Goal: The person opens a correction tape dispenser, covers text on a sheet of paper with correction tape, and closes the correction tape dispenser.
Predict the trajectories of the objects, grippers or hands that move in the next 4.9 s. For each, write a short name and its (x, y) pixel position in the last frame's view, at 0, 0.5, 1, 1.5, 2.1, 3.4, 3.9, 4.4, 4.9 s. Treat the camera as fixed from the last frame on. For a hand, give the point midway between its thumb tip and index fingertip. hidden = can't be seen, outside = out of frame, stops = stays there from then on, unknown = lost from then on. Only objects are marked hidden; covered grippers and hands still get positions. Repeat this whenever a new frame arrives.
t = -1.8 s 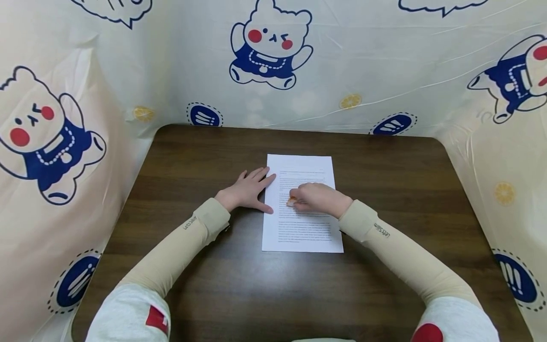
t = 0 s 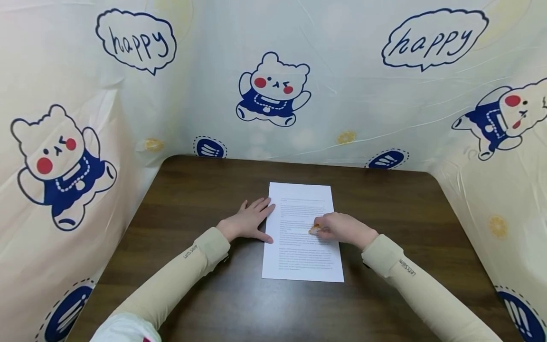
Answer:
orange and clear correction tape dispenser: (315, 229) (316, 228) (322, 228) (329, 228) (332, 228) (304, 227) (305, 226) (308, 225) (312, 225)
right hand: (309, 235) (309, 234) (315, 234) (321, 235) (326, 234) (298, 232) (298, 231) (301, 230) (305, 230)

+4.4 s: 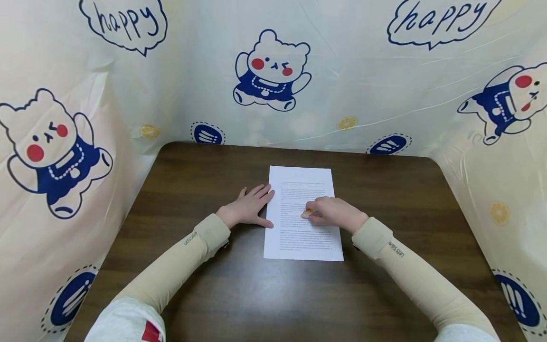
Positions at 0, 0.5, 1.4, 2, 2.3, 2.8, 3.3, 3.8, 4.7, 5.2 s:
orange and clear correction tape dispenser: (308, 213) (312, 213) (325, 214) (333, 215) (330, 214) (313, 220) (292, 221) (286, 223) (289, 222) (294, 223)
right hand: (301, 218) (305, 219) (317, 220) (327, 220) (324, 220) (307, 224) (287, 224) (280, 225) (284, 227) (289, 227)

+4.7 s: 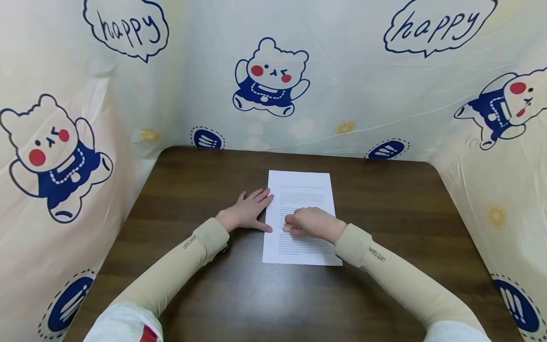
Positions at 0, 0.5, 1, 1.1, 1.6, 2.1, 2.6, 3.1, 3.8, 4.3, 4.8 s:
orange and clear correction tape dispenser: (288, 226) (293, 226) (299, 226) (301, 226) (307, 226) (310, 227) (314, 216) (311, 205) stops
right hand: (283, 230) (288, 231) (294, 231) (295, 231) (301, 231) (305, 232) (306, 221) (301, 211) stops

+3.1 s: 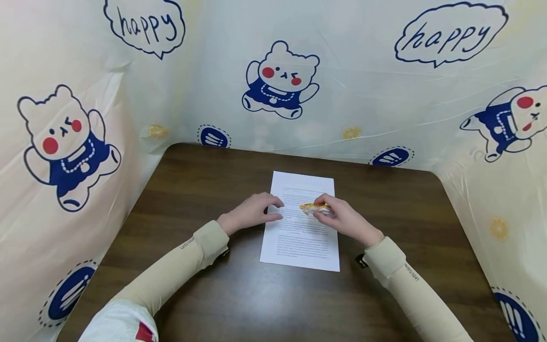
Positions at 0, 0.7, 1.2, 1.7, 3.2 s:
orange and clear correction tape dispenser: (315, 208) (310, 207) (313, 207) (313, 209) (344, 198)
left hand: (276, 213) (292, 215) (289, 214) (288, 213) (270, 213)
right hand: (305, 213) (300, 211) (302, 211) (302, 213) (333, 200)

